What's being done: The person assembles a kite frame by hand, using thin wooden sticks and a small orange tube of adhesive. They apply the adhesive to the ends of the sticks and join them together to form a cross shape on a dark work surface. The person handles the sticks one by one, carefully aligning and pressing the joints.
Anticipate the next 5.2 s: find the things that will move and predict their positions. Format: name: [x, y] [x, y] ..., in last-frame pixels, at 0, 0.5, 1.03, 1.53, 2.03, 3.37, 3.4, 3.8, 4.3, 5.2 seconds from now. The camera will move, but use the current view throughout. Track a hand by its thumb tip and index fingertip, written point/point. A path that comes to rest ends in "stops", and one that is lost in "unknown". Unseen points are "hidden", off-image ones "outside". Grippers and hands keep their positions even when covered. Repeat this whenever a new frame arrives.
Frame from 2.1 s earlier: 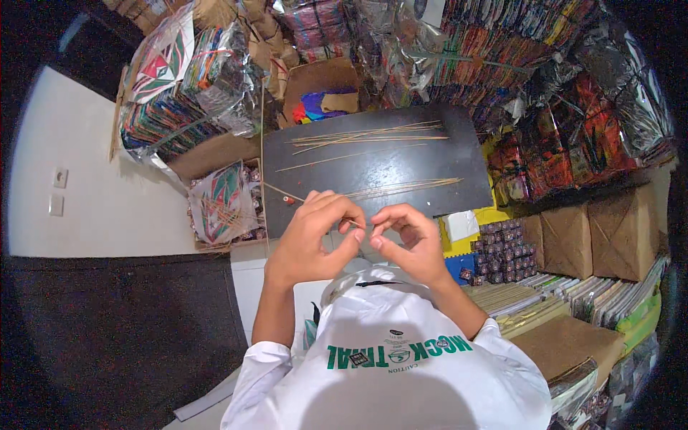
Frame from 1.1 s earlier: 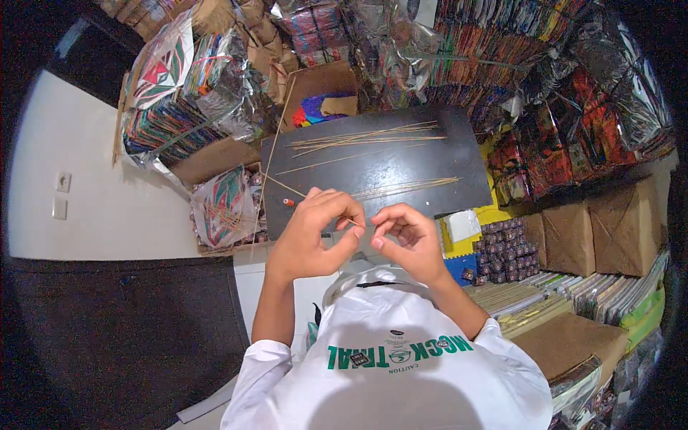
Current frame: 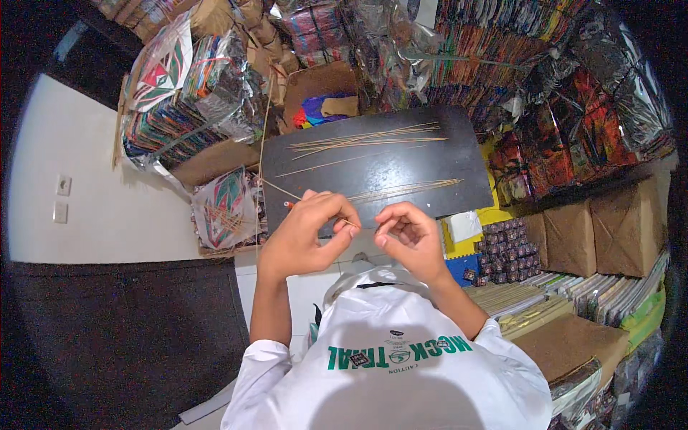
cross-shaped wooden stick kite frame: [260, 178] [234, 176] [229, 155] [226, 163] [206, 171] [187, 177] [187, 176] [209, 159] [239, 143] [289, 132]
left hand: [354, 233]/[352, 229] [332, 228]/[333, 220] [356, 237]/[355, 226] [343, 234]/[342, 222] [311, 211]/[306, 202] [238, 178]/[231, 174] [245, 180]/[238, 176] [320, 211]/[317, 203] [360, 238]/[357, 227] [342, 189]/[337, 168]
right hand: [378, 240]/[379, 217] [401, 228]/[395, 211] [372, 230]/[373, 205] [398, 233]/[385, 210] [393, 243]/[388, 245] [531, 218]/[531, 218] [532, 215]/[532, 214] [479, 182]/[486, 160] [382, 222]/[376, 217] [400, 221]/[398, 225]

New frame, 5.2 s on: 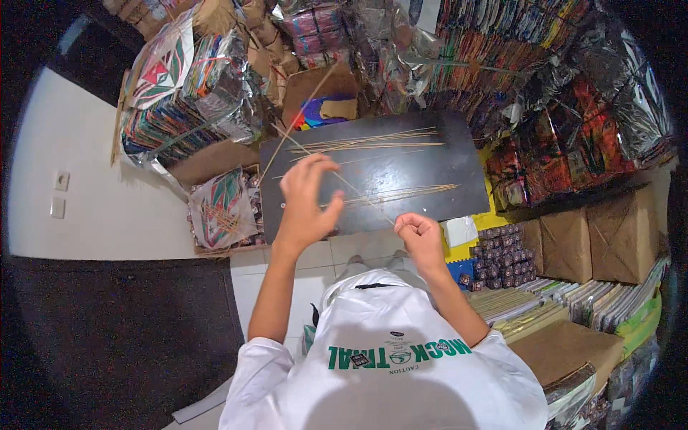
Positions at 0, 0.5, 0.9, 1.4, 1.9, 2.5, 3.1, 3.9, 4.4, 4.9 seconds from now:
cross-shaped wooden stick kite frame: [286, 134] [292, 125] [304, 99] [356, 94] [372, 95] [376, 105] [370, 113] [364, 121] [316, 146] [284, 160]
left hand: [338, 193]/[333, 172] [306, 138]/[310, 134] [320, 118]/[321, 110] [363, 119]/[365, 110] [379, 126]/[382, 115] [380, 139]/[383, 122] [374, 150]/[376, 126] [367, 158]/[369, 134] [327, 176]/[329, 157] [296, 176]/[285, 170]
right hand: [395, 225]/[393, 229] [409, 238]/[408, 241] [410, 242]/[413, 239] [399, 188]/[402, 184] [392, 132]/[391, 121] [386, 134]/[390, 125] [377, 140]/[384, 134] [382, 158]/[383, 147] [405, 169]/[406, 163] [421, 165]/[423, 157]

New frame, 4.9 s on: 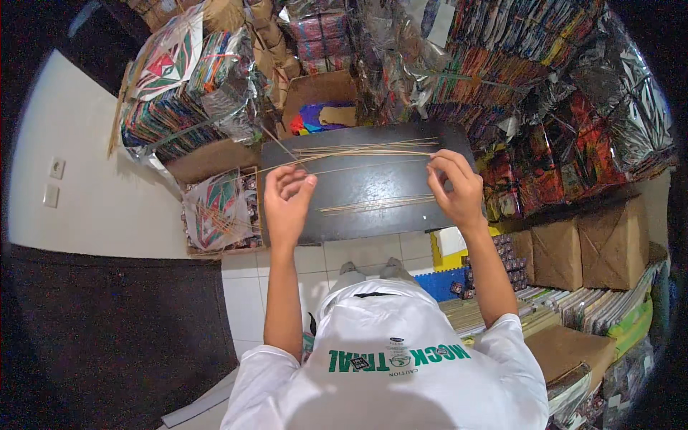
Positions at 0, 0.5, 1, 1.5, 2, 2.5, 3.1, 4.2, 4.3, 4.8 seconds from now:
cross-shaped wooden stick kite frame: [299, 160] [269, 211] [264, 238] [256, 227] [254, 193] [255, 186] [289, 185] [284, 202] [285, 207] [279, 233]
left hand: [309, 177]/[297, 170] [374, 187]/[375, 168] [367, 194]/[373, 181] [366, 199]/[373, 188] [384, 195]/[388, 187] [384, 196]/[388, 188] [396, 200]/[393, 178] [391, 196]/[394, 192] [390, 196]/[392, 193] [391, 202]/[394, 198]
right hand: [431, 172]/[434, 165] [400, 195]/[400, 187] [412, 196]/[414, 190] [407, 193]/[410, 186] [402, 195]/[408, 187] [404, 197]/[409, 189] [403, 192]/[406, 184] [405, 195]/[407, 190] stops

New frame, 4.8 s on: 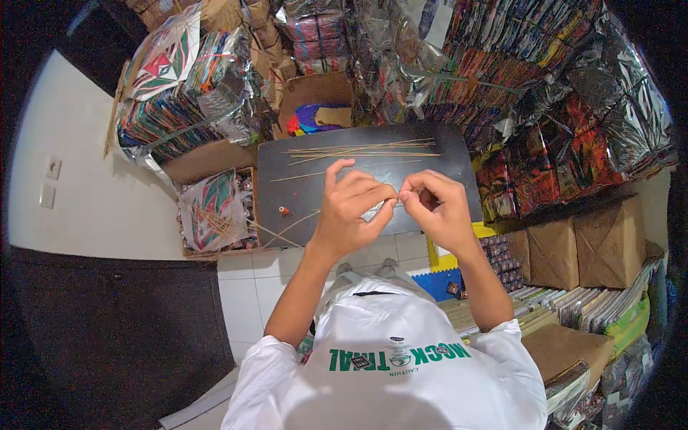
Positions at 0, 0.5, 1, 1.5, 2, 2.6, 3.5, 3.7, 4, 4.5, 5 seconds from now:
cross-shaped wooden stick kite frame: [277, 234] [272, 236] [271, 248] [269, 248] [277, 257] [282, 245] [272, 247] [271, 248] [273, 250] [280, 254] [288, 256]
left hand: [389, 203]/[392, 199] [390, 207]/[390, 203] [384, 202]/[384, 199] [385, 211]/[385, 205] [384, 220]/[384, 215] [383, 217]/[379, 211] [376, 215]/[374, 207] [377, 217]/[377, 209] [382, 222]/[381, 215] [382, 232]/[387, 221] [387, 237]/[393, 227]
right hand: [404, 196]/[405, 191] [402, 201]/[401, 197] [399, 205]/[399, 199] [401, 210]/[398, 201] [402, 214]/[399, 202] [396, 219]/[394, 209] [387, 214]/[381, 214] [389, 213]/[382, 211] [395, 213]/[388, 214] [395, 224]/[389, 229] [399, 230]/[391, 230]

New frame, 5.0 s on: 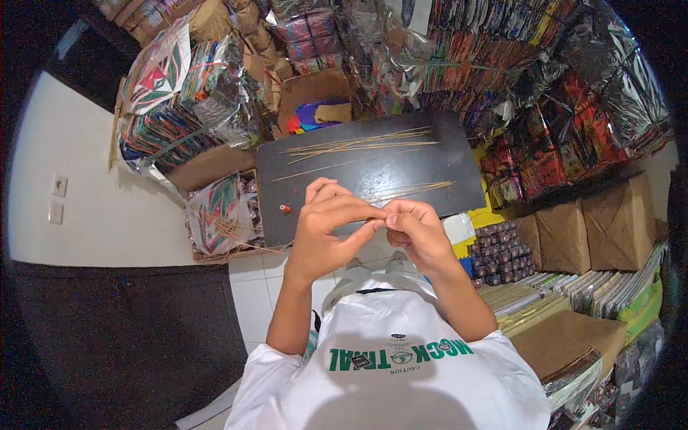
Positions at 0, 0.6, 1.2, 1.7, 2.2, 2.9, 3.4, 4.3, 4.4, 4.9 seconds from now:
cross-shaped wooden stick kite frame: [279, 250] [288, 246] [283, 249] [283, 248] [290, 258] [290, 253] [283, 243] [305, 262] [305, 259] [302, 276]
left hand: [376, 226]/[380, 216] [377, 222]/[375, 214] [381, 215]/[380, 209] [382, 216]/[383, 209] [385, 225]/[387, 211] [385, 235]/[390, 221] [369, 226]/[369, 218] [278, 161]/[280, 156] stops
right hand: [389, 218]/[381, 219] [396, 217]/[393, 220] [395, 213]/[391, 216] [397, 211]/[389, 211] [397, 218]/[392, 220] [396, 225]/[391, 228] [404, 217]/[401, 218] [421, 212]/[414, 206] [418, 214]/[413, 209] [433, 197]/[427, 194]

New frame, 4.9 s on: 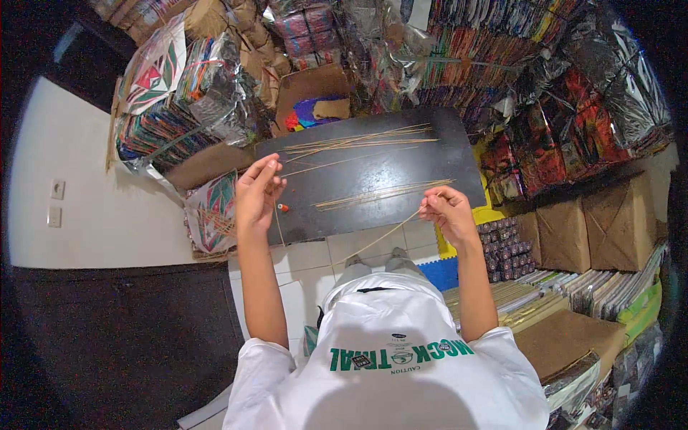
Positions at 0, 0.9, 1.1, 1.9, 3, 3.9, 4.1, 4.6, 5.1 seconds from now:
cross-shaped wooden stick kite frame: [300, 277] [299, 242] [289, 238] [283, 210] [333, 207] [343, 212] [337, 215] [309, 228] [308, 226]
left hand: [271, 163]/[275, 156] [302, 242]/[305, 239] [294, 239]/[295, 236] [285, 210]/[285, 207] [333, 206]/[335, 199] [339, 212]/[345, 204] [334, 215]/[341, 207] [303, 222]/[314, 218] [295, 238]/[292, 227]
right hand: [432, 197]/[427, 194] [455, 173]/[450, 169] [452, 169]/[443, 162] [431, 168]/[424, 160] [373, 194]/[375, 190] [355, 204]/[356, 197] [351, 206]/[352, 200] [339, 178]/[339, 177] [332, 167]/[333, 169]

